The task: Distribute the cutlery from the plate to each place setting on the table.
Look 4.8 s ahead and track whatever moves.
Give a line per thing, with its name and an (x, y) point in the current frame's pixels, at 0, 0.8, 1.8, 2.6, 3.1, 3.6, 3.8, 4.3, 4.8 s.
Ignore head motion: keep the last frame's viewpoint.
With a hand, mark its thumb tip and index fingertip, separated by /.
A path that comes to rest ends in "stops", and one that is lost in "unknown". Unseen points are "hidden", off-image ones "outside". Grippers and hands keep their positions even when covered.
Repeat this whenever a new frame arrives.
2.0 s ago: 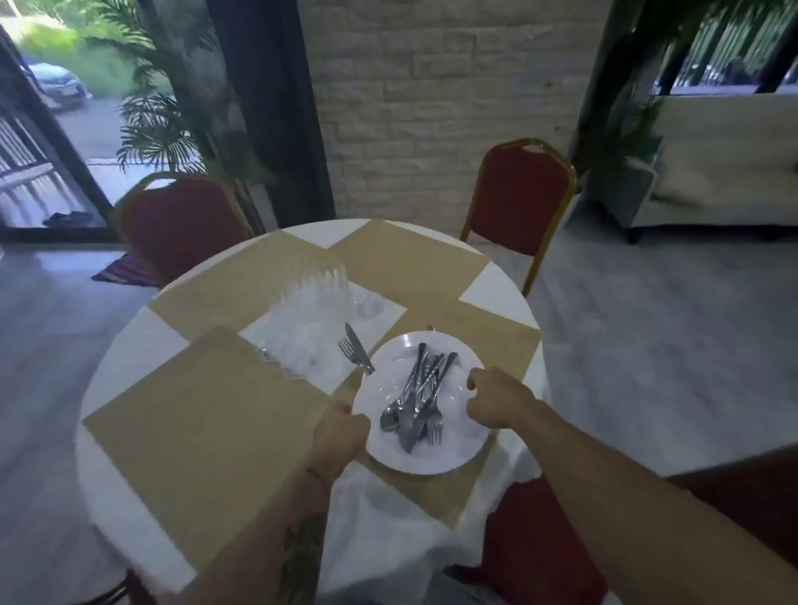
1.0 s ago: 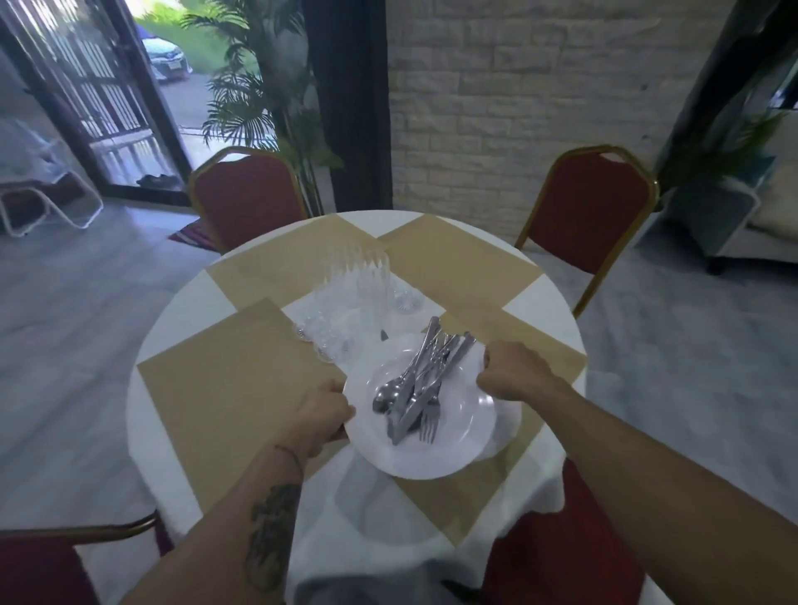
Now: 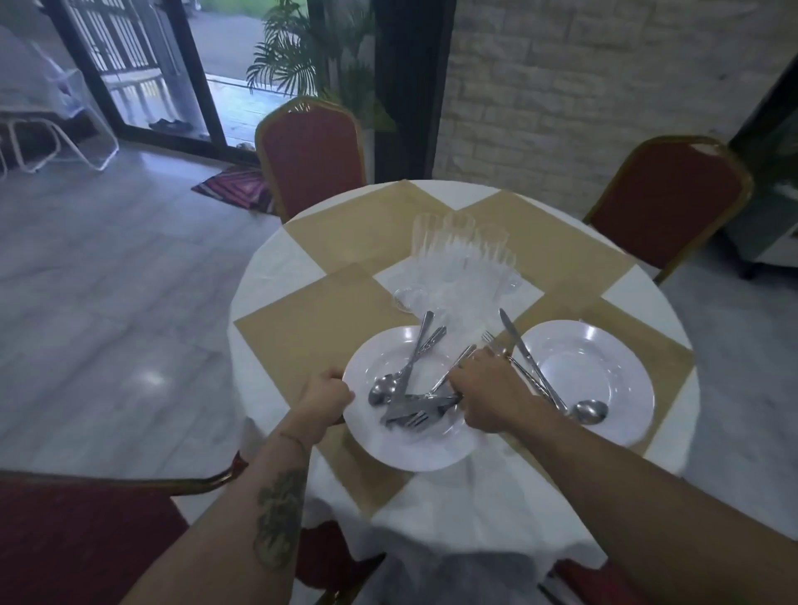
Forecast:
white plate: (414, 398) (401, 414) stops
steel knife and fork pair: (430, 402) (436, 406) (443, 390) (489, 389) (493, 382) (460, 408) (454, 419) (451, 417) (460, 413)
steel spoon: (405, 367) (405, 367) (405, 367) (419, 357) (426, 362) (402, 386) (395, 394) (388, 392) (400, 393)
left hand: (345, 399)/(356, 383) (330, 411)/(344, 397) (377, 406)/(379, 380) (396, 374)/(401, 377) (398, 374)/(411, 374) (381, 391)/(392, 394) (382, 390)/(386, 389) (375, 402)/(390, 400) (388, 407)/(392, 387)
right hand: (471, 400)/(465, 391) (472, 412)/(467, 424) (463, 409)/(462, 414) (499, 411)/(496, 413) (490, 399)/(491, 402) (477, 415)/(472, 431) (476, 432)/(475, 447) (467, 439)/(471, 438) (480, 435)/(479, 444)

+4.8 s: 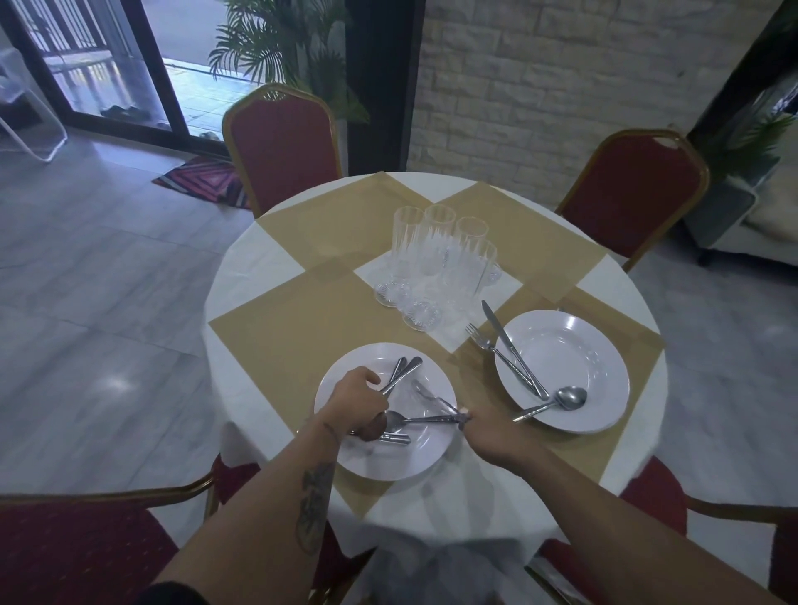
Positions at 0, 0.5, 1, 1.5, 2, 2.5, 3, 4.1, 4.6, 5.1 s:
steel knife and fork pair: (449, 407) (453, 363) (444, 343) (428, 305) (336, 304) (324, 314) (337, 321) stops
steel spoon: (389, 390) (413, 385) (439, 387) (404, 328) (323, 333) (317, 330) (313, 323) stops
knife, fork and spoon set: (399, 427) (399, 427) (399, 427) (399, 427) (399, 427) (399, 427) (383, 422) (366, 420) (372, 412) (373, 420)
left hand: (376, 405)/(379, 384) (401, 397)/(400, 375) (413, 388)/(399, 369) (371, 397)/(373, 389) (339, 392)/(352, 392) (343, 404)/(356, 391) (348, 406)/(366, 384) (333, 446)/(330, 425) (332, 445)/(336, 420) (332, 432)/(342, 415)
right hand: (469, 427)/(469, 437) (432, 380)/(441, 392) (439, 363)/(442, 368) (414, 327)/(410, 327) (336, 321)/(325, 321) (324, 303)/(317, 311) (397, 410)/(393, 401) (398, 414)/(401, 408) (409, 395)/(405, 387) (413, 428)/(412, 419)

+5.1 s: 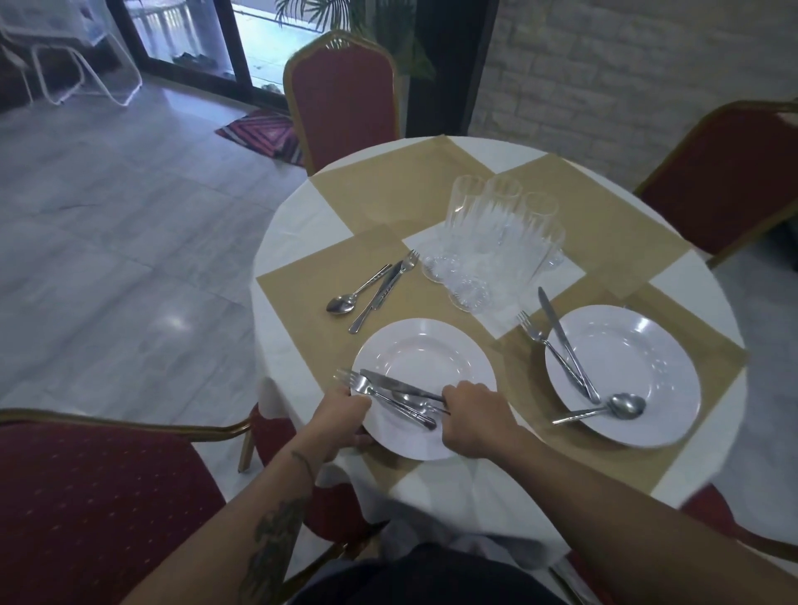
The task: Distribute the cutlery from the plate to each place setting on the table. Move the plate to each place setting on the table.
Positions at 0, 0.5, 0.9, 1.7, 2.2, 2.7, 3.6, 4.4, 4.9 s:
white plate: (423, 388) (424, 388) (425, 388) (416, 336) (560, 304) (633, 259) (630, 245) stops
knife, fork and spoon set: (407, 397) (395, 382) (381, 387) (475, 308) (687, 271) (709, 229) (552, 188) (549, 204) (549, 204)
left hand: (365, 404)/(377, 389) (359, 411)/(380, 398) (358, 414)/(375, 406) (352, 341)/(358, 335) (508, 296)/(522, 288) (621, 260)/(626, 257) (589, 259)/(602, 256) (603, 298)/(605, 293) (561, 339)/(564, 343)
right hand: (449, 413)/(448, 404) (424, 400)/(421, 397) (392, 410)/(400, 409) (477, 334)/(472, 346) (699, 302)/(686, 304) (731, 239)/(719, 241) (569, 191)/(574, 180) (688, 325)/(676, 313) (688, 418)/(677, 415)

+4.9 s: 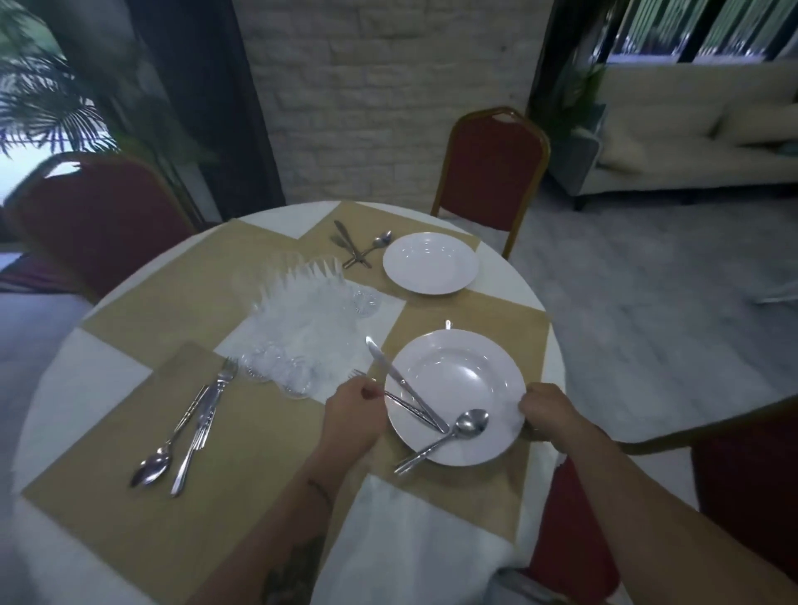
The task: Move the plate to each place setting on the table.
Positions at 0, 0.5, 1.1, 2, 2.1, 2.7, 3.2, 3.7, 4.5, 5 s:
white plate: (455, 397) (436, 416) (450, 407) (323, 434) (270, 426) (128, 316) (145, 304) (159, 296) stops
knife, fork and spoon set: (421, 415) (421, 415) (380, 415) (302, 357) (262, 340) (179, 253) (235, 262) (240, 272) stops
steel table knife: hidden hidden hidden (460, 356) (460, 356) (460, 356) (460, 356) (460, 356) (460, 356) (482, 370)
steel spoon: hidden hidden hidden (483, 369) (483, 369) (483, 369) (483, 369) (483, 369) (483, 369) (486, 388)
left hand: (380, 395)/(386, 397) (373, 448)/(378, 440) (384, 423)/(386, 428) (233, 487)/(246, 471) (170, 488)/(185, 474) (91, 353)/(91, 337) (123, 335)/(123, 325) (123, 325)/(120, 324) (429, 408)/(420, 401) (446, 432)/(442, 418)
right hand: (517, 403)/(512, 402) (513, 424)/(502, 413) (416, 446)/(409, 426) (334, 381)/(325, 387) (295, 371)/(272, 373) (166, 266)/(168, 276) (209, 281)/(240, 271) (157, 230)/(168, 222) (475, 408)/(454, 375) (473, 377)/(469, 372)

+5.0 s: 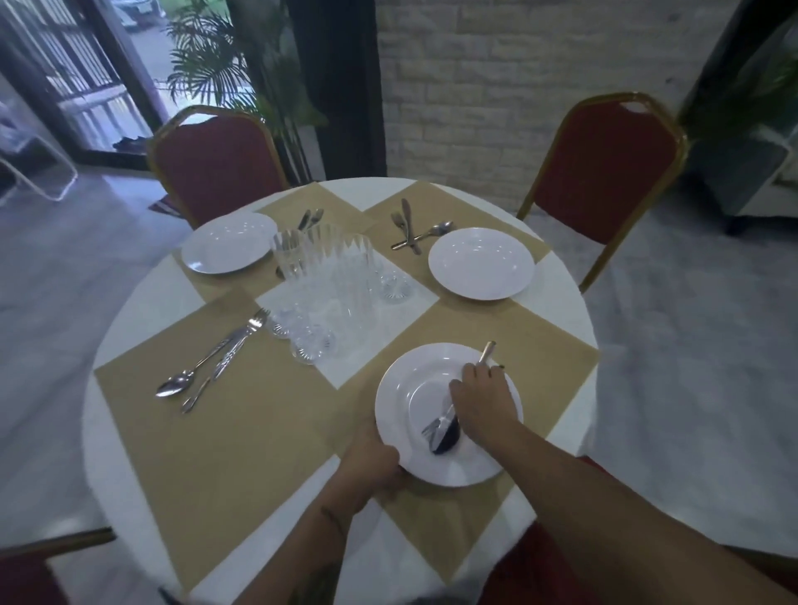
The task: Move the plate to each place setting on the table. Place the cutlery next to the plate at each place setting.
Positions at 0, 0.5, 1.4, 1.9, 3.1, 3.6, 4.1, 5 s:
white plate: (446, 414) (462, 403) (459, 413) (509, 379) stops
white plate: hidden hidden (396, 413) (353, 406) (236, 439) (239, 427) (232, 423) (232, 423)
steel table knife: (461, 397) (509, 370) (552, 404) (591, 410) (414, 449) (412, 471) (412, 471) (436, 463)
steel fork: hidden hidden (536, 383) hidden (421, 422) (428, 444) stops
steel spoon: (459, 418) hidden hidden hidden (406, 429) (416, 437) stops
left hand: (407, 447)/(413, 431) (407, 434)/(421, 428) (371, 429)/(378, 421) (294, 438)/(302, 440) (191, 503)/(194, 489) (194, 464)/(203, 461) (147, 456)/(158, 426) (373, 485)/(389, 476)
right hand: (470, 399)/(470, 392) (518, 387)/(523, 390) (533, 414)/(530, 423) (563, 412)/(564, 425) (425, 454)/(421, 435) (374, 531)/(365, 487) (396, 602)/(391, 540) (478, 478)/(469, 460)

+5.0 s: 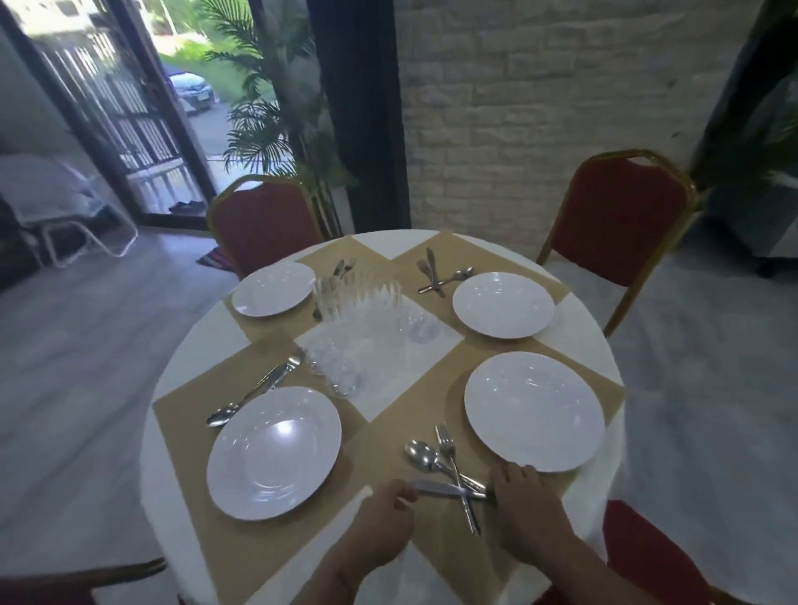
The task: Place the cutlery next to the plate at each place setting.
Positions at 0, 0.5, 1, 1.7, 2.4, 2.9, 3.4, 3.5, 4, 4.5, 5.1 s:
steel table knife: (464, 492) (447, 473) (431, 454) (408, 508) (395, 506) (406, 502) (431, 477) (433, 477) (475, 470) (465, 480) (470, 474)
steel fork: (456, 478) (452, 471) (448, 464) (449, 472) (443, 473) (446, 487) (452, 498) (452, 498) (452, 498) (452, 498) (466, 496)
steel spoon: (444, 468) (437, 465) (430, 462) (439, 464) (419, 508) (419, 508) (419, 508) (419, 508) (416, 502) (426, 522) (429, 524)

